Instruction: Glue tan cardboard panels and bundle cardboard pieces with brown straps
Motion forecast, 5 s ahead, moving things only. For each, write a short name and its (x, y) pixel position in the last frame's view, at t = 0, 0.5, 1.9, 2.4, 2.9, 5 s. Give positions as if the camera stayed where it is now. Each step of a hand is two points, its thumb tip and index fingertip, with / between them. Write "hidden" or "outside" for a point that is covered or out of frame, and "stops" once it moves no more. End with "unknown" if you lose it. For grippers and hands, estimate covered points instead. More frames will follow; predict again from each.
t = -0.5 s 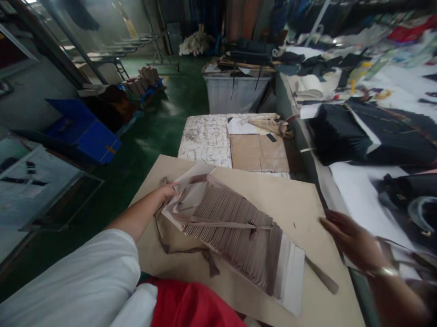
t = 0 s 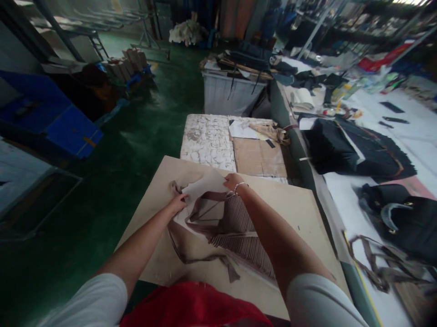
brown fabric strap: (217, 232) (217, 232) (253, 255) (334, 301) (318, 285) (327, 282)
stack of tan cardboard panels: (206, 193) (200, 205) (201, 210) (204, 212) (208, 211) (213, 206)
right hand: (224, 182)/(225, 183) (216, 206)/(219, 211) (271, 258)/(262, 242) outside/(393, 326) (348, 283)/(335, 266) (205, 213)/(224, 205)

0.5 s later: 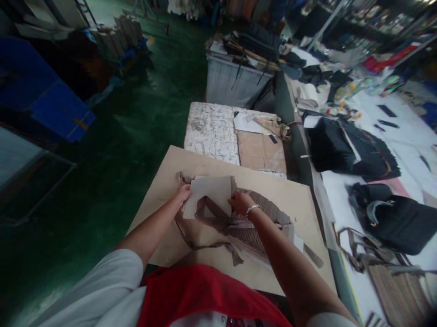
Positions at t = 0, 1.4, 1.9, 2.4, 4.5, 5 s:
brown fabric strap: (229, 224) (256, 244) (325, 282) (313, 270) (322, 267) (322, 267)
stack of tan cardboard panels: (210, 198) (209, 202) (213, 204) (217, 203) (229, 200) (209, 194)
left hand: (194, 192)/(194, 187) (205, 194)/(201, 190) (210, 197)/(205, 192) (217, 197)/(209, 192) unknown
right hand: (229, 200)/(231, 204) (279, 248)/(270, 233) (379, 304)/(370, 301) (338, 268)/(327, 254) (224, 207)/(238, 199) (207, 200)/(217, 191)

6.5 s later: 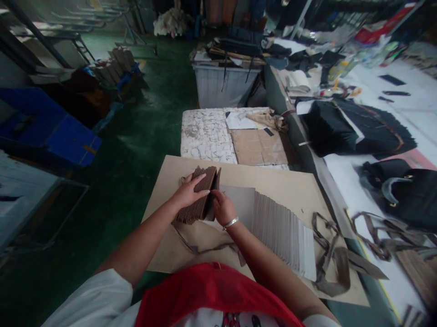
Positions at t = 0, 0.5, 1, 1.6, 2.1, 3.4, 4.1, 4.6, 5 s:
left hand: (207, 191)/(204, 174) (204, 190)/(203, 175) (202, 189)/(201, 174) stops
right hand: (214, 198)/(209, 191) (202, 198)/(210, 189) (207, 199)/(211, 184) (200, 198)/(208, 193) (209, 198)/(207, 191) (206, 198)/(209, 184) (196, 197)/(206, 193) (205, 199)/(208, 183) (199, 195)/(206, 192)

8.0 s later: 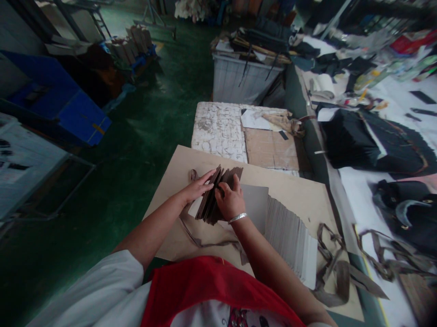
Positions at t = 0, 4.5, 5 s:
stack of tan cardboard panels: (218, 193) outside outside
stack of tan cardboard panels: (273, 227) (256, 221) (251, 217)
right hand: (217, 191)/(219, 185) (275, 226)/(288, 219) (263, 223)/(267, 223)

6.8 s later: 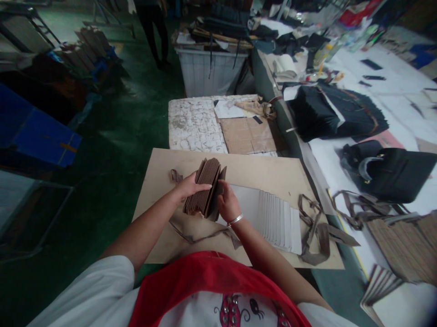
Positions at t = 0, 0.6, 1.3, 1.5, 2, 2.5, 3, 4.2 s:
right hand: (221, 196)/(218, 182) (217, 192)/(219, 182) (214, 192)/(216, 183) (216, 194)/(213, 184) (212, 192)/(215, 185) (207, 191)/(213, 188) (215, 193)/(212, 187) (210, 191)/(213, 188)

